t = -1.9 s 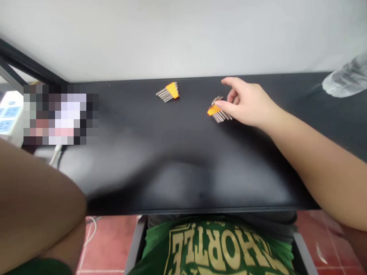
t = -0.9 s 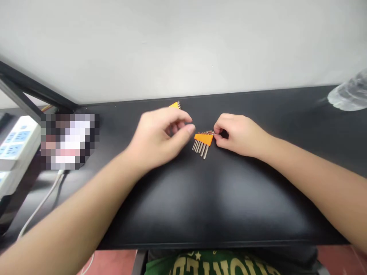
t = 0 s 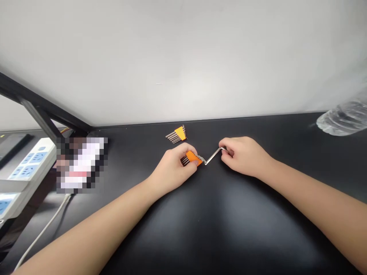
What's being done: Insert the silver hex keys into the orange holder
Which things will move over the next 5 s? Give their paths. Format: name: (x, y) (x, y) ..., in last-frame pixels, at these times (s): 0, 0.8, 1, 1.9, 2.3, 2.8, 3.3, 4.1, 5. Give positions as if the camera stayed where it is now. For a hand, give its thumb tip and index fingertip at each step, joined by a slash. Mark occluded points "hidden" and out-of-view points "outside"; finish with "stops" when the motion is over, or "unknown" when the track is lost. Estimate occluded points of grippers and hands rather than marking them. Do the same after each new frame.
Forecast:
orange hex key holder: (193, 158) (200, 162) (193, 157) (198, 161) (201, 163) (203, 161) (208, 158) (205, 155) (198, 155)
largest silver hex key: (213, 155) (211, 167) (210, 170) stops
large silver hex key: hidden (212, 159) (212, 147) hidden hidden hidden hidden (210, 164) (210, 164)
left hand: (197, 164)/(197, 160) (204, 166)/(203, 155) (196, 160)/(196, 150) (201, 161)/(197, 150) (206, 171)/(206, 153) (204, 168)/(206, 151) (210, 164)/(207, 143) (206, 160)/(205, 152) (199, 158)/(199, 150)
right hand: (227, 153)/(223, 153) (220, 163)/(212, 161) (225, 146)/(219, 145) (216, 163)/(212, 159) (205, 166)/(203, 164) (207, 162)/(207, 163) (215, 155)/(209, 158) (212, 148)/(214, 147) (221, 146)/(220, 145)

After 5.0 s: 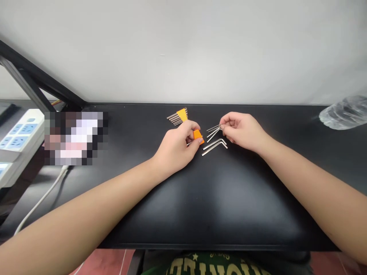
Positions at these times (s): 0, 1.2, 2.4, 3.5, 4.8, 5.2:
orange hex key holder: (198, 137) (192, 136) (190, 136) (199, 140) (200, 141) (202, 143)
largest silver hex key: (213, 148) (213, 148) (213, 148) (221, 139) (210, 142) (212, 148)
large silver hex key: (213, 144) (213, 144) (213, 144) (213, 144) (227, 149) (219, 144)
left hand: (199, 140)/(199, 132) (193, 138)/(193, 133) (191, 138)/(191, 132) (198, 142)/(202, 141) (199, 143)/(203, 143) (203, 145)/(205, 143)
right hand: (222, 131)/(221, 129) (215, 135)/(217, 136) (227, 139)/(224, 143) (237, 142)/(235, 145) (240, 158)/(241, 160) (229, 151)/(225, 154)

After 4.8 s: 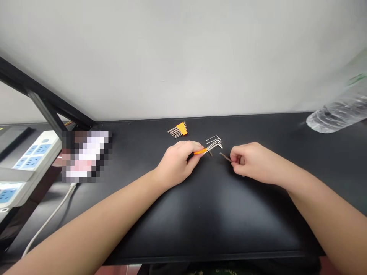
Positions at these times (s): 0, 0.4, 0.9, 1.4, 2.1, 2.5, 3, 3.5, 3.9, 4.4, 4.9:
orange hex key holder: (200, 152) (203, 153) (212, 162) (207, 159) (200, 152) (200, 151) (201, 153) (207, 159) (202, 156) stops
largest silver hex key: (209, 152) (211, 157) hidden hidden (209, 154) (209, 153) (210, 155) (211, 158) (212, 160) stops
large silver hex key: (226, 157) (217, 153) (218, 161) (213, 160) hidden hidden hidden hidden hidden hidden hidden
medium-large silver hex key: (214, 145) (214, 145) (214, 145) (214, 145) (214, 145) (223, 159) (214, 155) (212, 159) (208, 158) (206, 158) (204, 161)
medium silver hex key: (213, 143) (213, 143) (213, 143) (213, 143) (213, 143) (213, 143) (213, 143) (213, 143) (213, 143) (213, 143) (219, 157)
left hand: (200, 154)/(203, 153) (203, 155)/(205, 153) (210, 164)/(215, 162) (206, 159)/(210, 159) (199, 154)/(204, 153) (200, 153)/(203, 152) (203, 155)/(205, 153) (207, 161)/(210, 161) (205, 157)/(206, 157) (202, 155)/(203, 155) (203, 157)/(205, 158)
right hand: (239, 165)/(240, 168) (228, 159)/(224, 162) (223, 162)/(222, 167) (217, 164)/(219, 165) (224, 152)/(216, 147) (236, 164)/(237, 167) (229, 160)/(227, 165) (221, 165)/(215, 165) (221, 161)/(217, 165) (226, 151)/(221, 151) (232, 162)/(232, 165)

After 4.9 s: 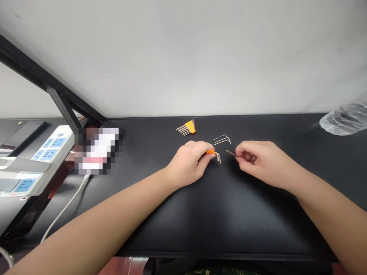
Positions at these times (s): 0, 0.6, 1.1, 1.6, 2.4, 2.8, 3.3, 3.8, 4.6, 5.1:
orange hex key holder: (210, 152) (213, 154) (217, 156) (219, 158) (212, 152) (214, 153) (219, 158) (216, 158) (210, 149) (208, 150)
medium silver hex key: (232, 154) (227, 153) (227, 157) (225, 158) hidden hidden hidden hidden hidden hidden
medium-small silver hex key: (222, 141) (222, 141) (222, 141) (222, 141) (235, 152) (224, 155) (224, 160) hidden hidden hidden
small silver hex key: (221, 140) (221, 140) (221, 140) (221, 140) (221, 140) (221, 140) (221, 140) (221, 140) (221, 140) (230, 149)
left hand: (212, 154)/(214, 155) (214, 156)/(217, 154) (216, 159)/(219, 157) (218, 159)/(221, 158) (211, 153)/(211, 157) (215, 156)/(212, 158) (217, 161)/(217, 164) (215, 159)/(215, 161) (209, 151)/(210, 153) (208, 151)/(210, 151)
right hand: (242, 161)/(242, 163) (239, 157)/(236, 161) (236, 158)/(233, 164) (227, 166)/(230, 168) (243, 160)/(244, 161) (236, 160)/(235, 165) (226, 162)/(226, 167) (224, 160)/(219, 164) (232, 141)/(226, 139) (240, 155)/(241, 157)

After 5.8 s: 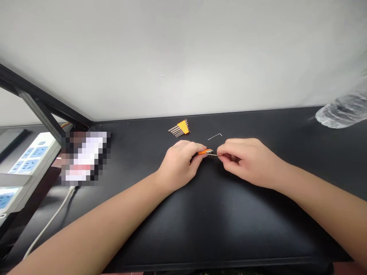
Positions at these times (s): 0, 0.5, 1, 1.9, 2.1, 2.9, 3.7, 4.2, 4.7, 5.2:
orange hex key holder: (202, 152) (204, 154) (208, 162) (205, 154) (207, 156) (207, 157) (215, 163) (207, 161) (204, 168) (214, 167)
smallest silver hex key: (215, 136) (215, 136) (215, 136) (228, 148) (226, 148) (216, 156) (219, 162) hidden hidden hidden
left hand: (204, 153)/(206, 151) (204, 155)/(207, 154) (206, 160)/(211, 162) (207, 155)/(207, 154) (208, 155)/(208, 154) (207, 156)/(209, 155) (213, 159)/(211, 161) (206, 156)/(207, 158) (206, 165)/(208, 168) (210, 160)/(214, 162)
right hand: (226, 157)/(226, 164) (225, 155)/(224, 163) (207, 163)/(217, 167) (233, 155)/(239, 156) (232, 158)/(238, 159) (228, 159)/(224, 164) (216, 164)/(222, 160) (212, 159)/(217, 166) (215, 175)/(208, 170) (214, 164)/(215, 167)

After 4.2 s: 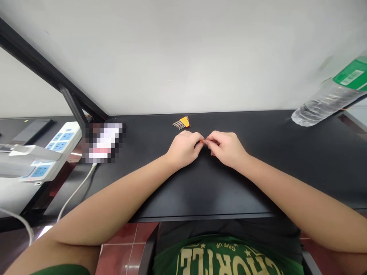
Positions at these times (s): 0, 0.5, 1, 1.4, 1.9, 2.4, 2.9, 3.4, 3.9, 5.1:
orange hex key holder: (202, 141) (199, 143) (207, 144) (212, 138) (218, 141) (228, 133) (236, 129) stops
yellow-orange holder with star keys: (185, 121) (185, 121) (185, 121) (185, 121) (186, 121) (200, 141) (205, 154) (207, 154) (203, 157) (205, 154)
left hand: (201, 141)/(202, 142) (201, 145)/(202, 147) (204, 142)/(208, 145) (183, 133)/(179, 119) (189, 127)/(183, 118) (198, 146)/(200, 137) (207, 162)/(203, 155) (208, 163)/(206, 153) (205, 167)/(204, 156) (207, 163)/(206, 152)
right hand: (206, 141)/(209, 147) (208, 154)/(202, 149) (207, 146)/(208, 149) (213, 140)/(215, 145) (214, 142)/(213, 137) (226, 134)/(220, 128) (214, 150)/(204, 148) (217, 154)/(211, 149) (228, 152)/(228, 151) (222, 154)/(217, 152)

